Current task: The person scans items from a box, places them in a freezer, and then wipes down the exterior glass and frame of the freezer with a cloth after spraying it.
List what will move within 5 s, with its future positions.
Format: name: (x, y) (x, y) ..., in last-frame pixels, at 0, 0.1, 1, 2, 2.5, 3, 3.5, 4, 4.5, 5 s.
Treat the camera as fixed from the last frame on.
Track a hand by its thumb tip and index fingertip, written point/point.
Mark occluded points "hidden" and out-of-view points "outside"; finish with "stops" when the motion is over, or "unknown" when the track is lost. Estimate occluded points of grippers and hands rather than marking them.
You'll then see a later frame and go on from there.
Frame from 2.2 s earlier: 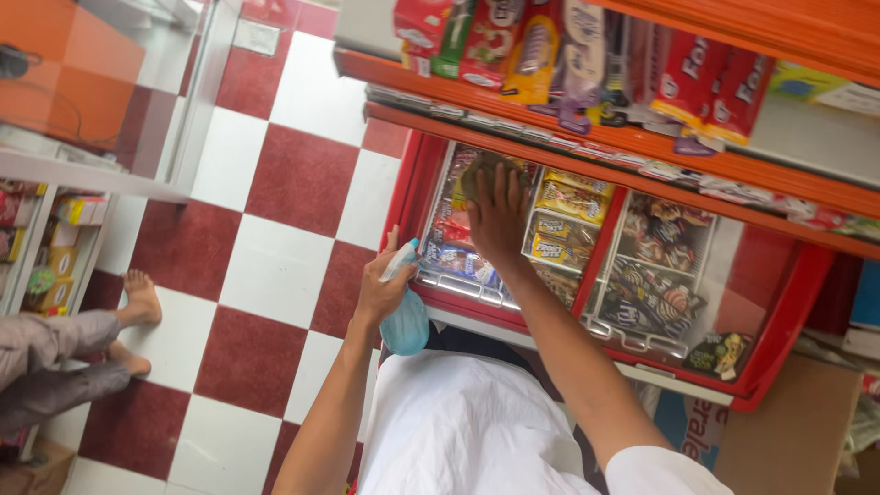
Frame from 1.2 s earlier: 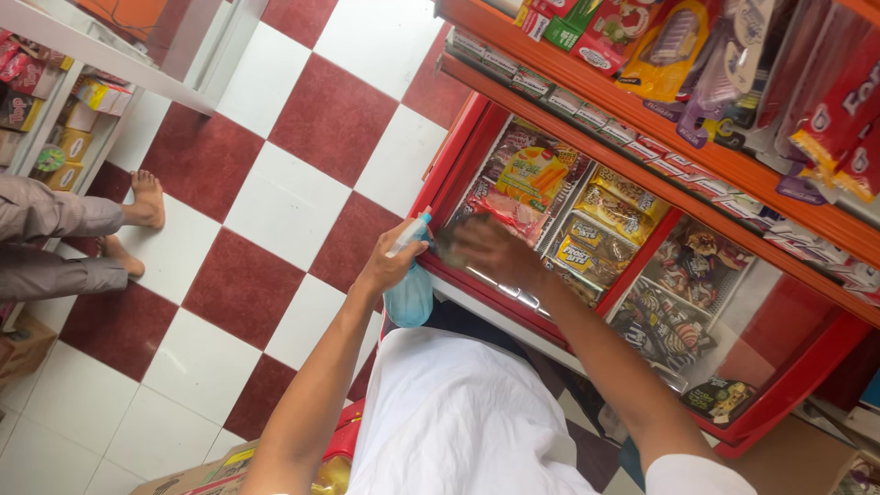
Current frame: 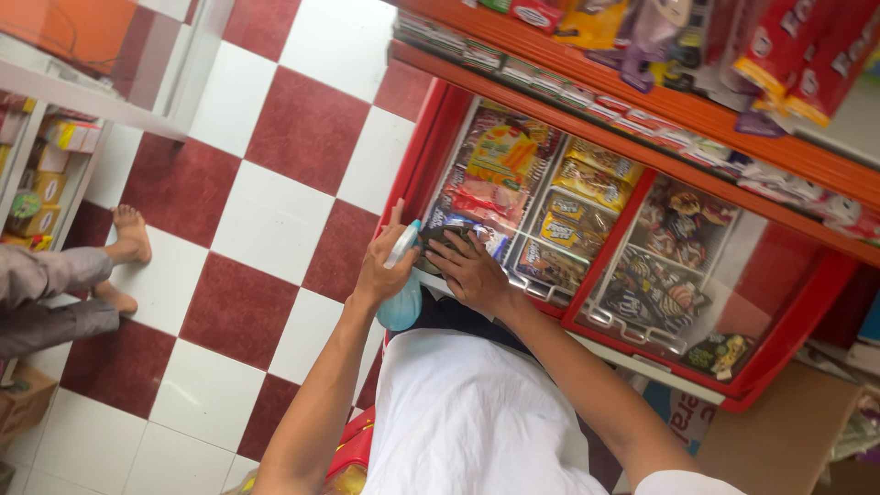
blue spray bottle: (400, 297) (408, 299) (449, 319) (451, 324) (450, 323) (447, 323) (444, 321) (429, 310) (395, 307) (408, 317)
olive green cloth: (440, 247) (459, 249) (577, 225) (568, 246) (560, 260) (544, 290) (531, 300) (481, 291) (439, 264) (443, 275)
left hand: (415, 252)/(408, 209) (428, 254)/(430, 237) (488, 279)/(492, 262) (486, 281)/(492, 264) (483, 285)/(491, 263) (479, 286)/(485, 278) (478, 286)/(483, 273) (452, 272)/(455, 254) (397, 264)/(401, 255) (422, 280)/(423, 263)
right hand: (447, 276)/(430, 252) (466, 280)/(450, 254) (552, 239)/(588, 210) (539, 272)/(573, 231) (540, 297)/(550, 258) (555, 315)/(540, 297) (541, 323)/(535, 304) (471, 301)/(470, 279) (436, 276)/(435, 266) (440, 277)/(438, 265)

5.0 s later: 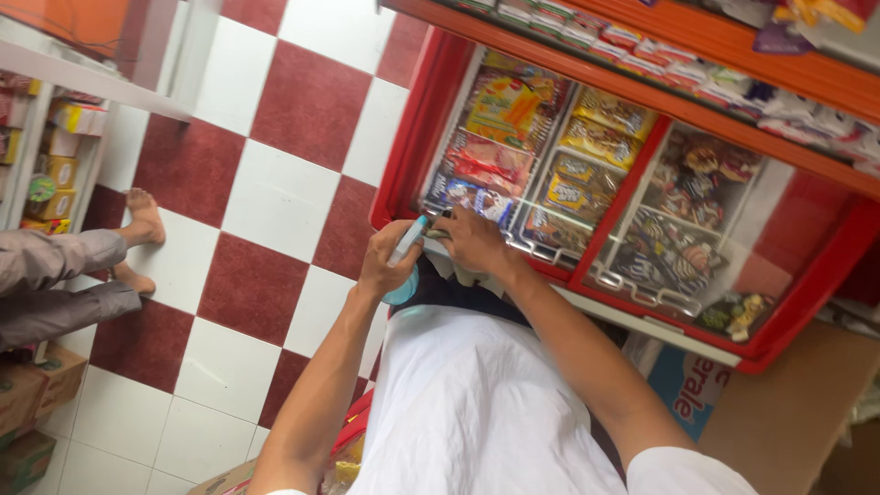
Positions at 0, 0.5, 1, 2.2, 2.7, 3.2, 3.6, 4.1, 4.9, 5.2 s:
blue spray bottle: (403, 278) (447, 285) (448, 284) (383, 269) (460, 286) (464, 286) (397, 271) (353, 250) (314, 202) (314, 189)
olive green cloth: (440, 237) (568, 287) (516, 278) (417, 238) (548, 287) (558, 293) (429, 260) (418, 141) (372, 148) (395, 83)
left hand: (417, 240)/(417, 222) (479, 252)/(482, 237) (472, 251)/(473, 241) (385, 234)/(388, 223) (480, 281)/(490, 260) (487, 273)/(493, 259) (403, 245)/(406, 228) (354, 206)/(362, 202) (320, 147)/(333, 148) (320, 126)/(339, 129)
right hand: (437, 239)/(434, 227) (566, 289)/(560, 281) (498, 260)/(496, 258) (410, 228)/(410, 220) (536, 275)/(533, 268) (544, 281)/(544, 278) (426, 240)/(424, 235) (412, 148)/(418, 130) (375, 157)/(362, 141) (378, 95)/(396, 68)

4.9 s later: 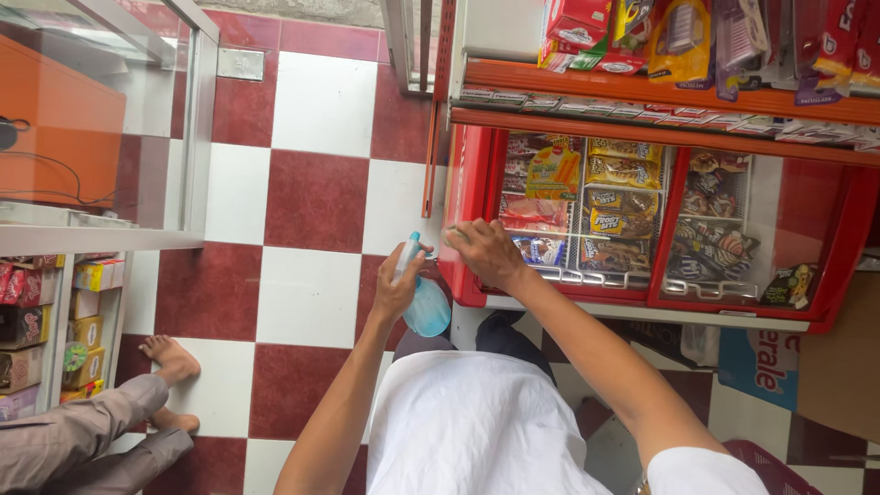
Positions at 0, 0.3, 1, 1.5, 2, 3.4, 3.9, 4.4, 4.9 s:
blue spray bottle: (425, 301) (430, 291) (504, 299) (545, 298) (498, 276) (486, 268) (492, 280) (503, 289) (526, 308)
olive green cloth: (458, 239) (478, 184) (488, 192) (488, 188) (405, 207) (477, 167) (479, 155) (462, 234) (477, 150)
left hand: (419, 252)/(426, 249) (426, 237)/(435, 233) (520, 231)/(496, 219) (496, 199)/(469, 169) (399, 203)/(408, 192) (477, 172)/(458, 143) (485, 154)/(467, 127) (470, 241)/(452, 209) (477, 169)/(464, 141)
right hand: (460, 246)/(447, 236) (464, 197)/(477, 172) (494, 266)/(521, 230) (546, 250)/(549, 241) (485, 213)/(488, 210) (492, 209)/(495, 209) (494, 222)/(496, 226) (503, 232)/(505, 231) (505, 252)/(506, 249)

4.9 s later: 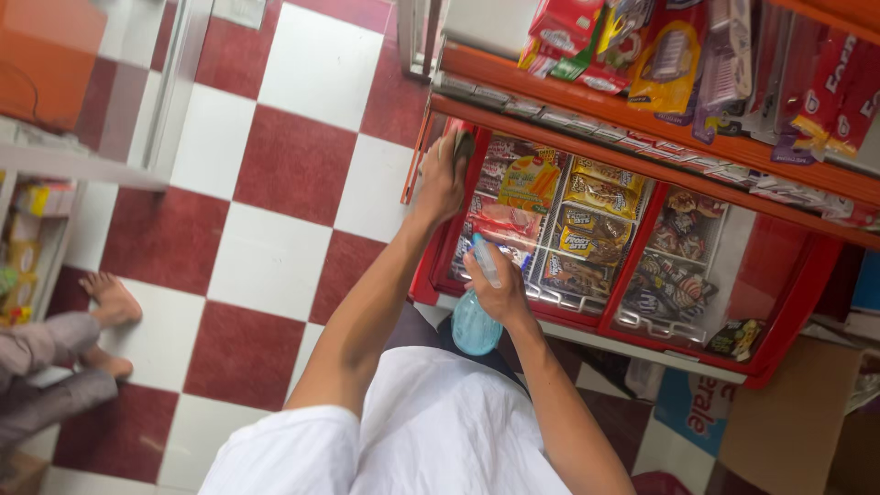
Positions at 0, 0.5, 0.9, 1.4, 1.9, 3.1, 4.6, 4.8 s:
blue spray bottle: (477, 318) (496, 330) (500, 340) (538, 342) (564, 355) (570, 369) (586, 341) (577, 344)
olive green cloth: (459, 144) (417, 292) (431, 242) (451, 285) (564, 266) (547, 265) (610, 261) (606, 217)
left hand: (457, 164)/(448, 132) (424, 294)/(406, 269) (436, 245)/(425, 220) (461, 321)/(484, 302) (547, 321)/(573, 311) (515, 296)/(540, 292) (574, 266)/(621, 256) (567, 238)/(609, 210)
right hand: (467, 256)/(470, 253) (466, 278)/(467, 273) (470, 287)/(471, 281) (524, 285)/(520, 277) (591, 302)/(580, 299) (612, 327)/(605, 319) (623, 302)/(614, 296) (618, 301)/(611, 295)

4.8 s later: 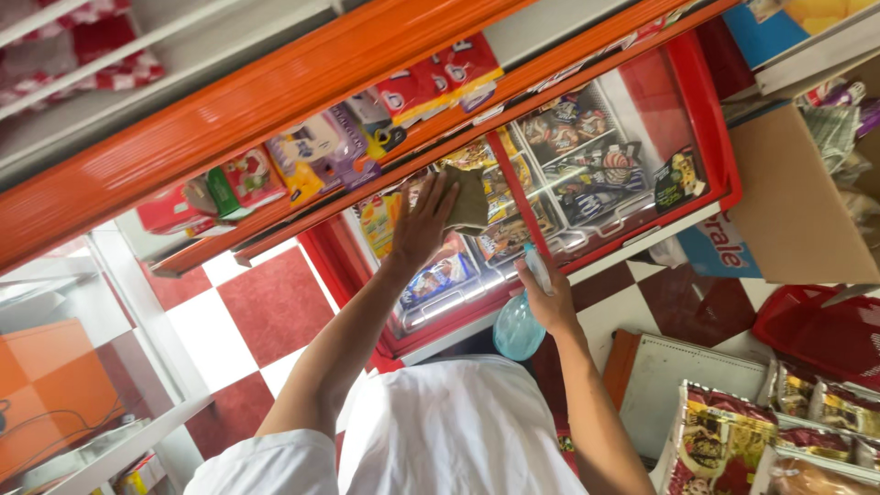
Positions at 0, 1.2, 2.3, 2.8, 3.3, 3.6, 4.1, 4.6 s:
blue spray bottle: (520, 323) (533, 383) (510, 396) (475, 395) (505, 404) (506, 406) (525, 394) (550, 370)
olive green cloth: (463, 198) (587, 266) (532, 316) (457, 347) (546, 306) (545, 309) (552, 262) (580, 244)
left hand: (456, 233)/(461, 191) (578, 282)/(583, 236) (503, 334)/(530, 316) (426, 362)/(455, 344) (521, 324)/(553, 294) (518, 325)/(544, 302) (540, 282)/(552, 274) (564, 274)/(579, 258)
right hand: (521, 263)/(520, 256) (552, 328)/(547, 325) (532, 344)/(530, 339) (480, 340)/(481, 337) (525, 355)/(522, 351) (528, 354)/(525, 349) (550, 348)/(547, 341) (575, 323)/(567, 319)

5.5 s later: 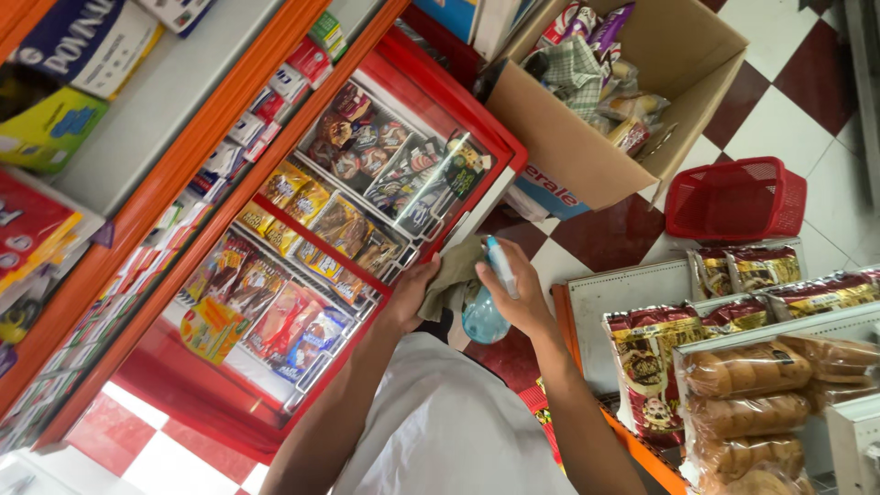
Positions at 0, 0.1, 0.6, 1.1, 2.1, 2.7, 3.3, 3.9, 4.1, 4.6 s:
blue spray bottle: (485, 311) (491, 300) (509, 210) (544, 161) (799, 63) outside outside outside outside outside
olive green cloth: (452, 275) (458, 268) (474, 187) (485, 141) (710, 55) outside outside outside outside outside
left hand: (434, 258)/(453, 265) (440, 237)/(467, 253) (461, 187)/(460, 188) (475, 138)/(486, 135) (721, 68)/(708, 44) (876, 10)/outside outside outside outside outside
right hand: (483, 263)/(487, 247) (484, 255)/(488, 244) (502, 165)/(510, 152) (540, 114)/(545, 105) (793, 19)/(787, 11) outside outside outside outside outside

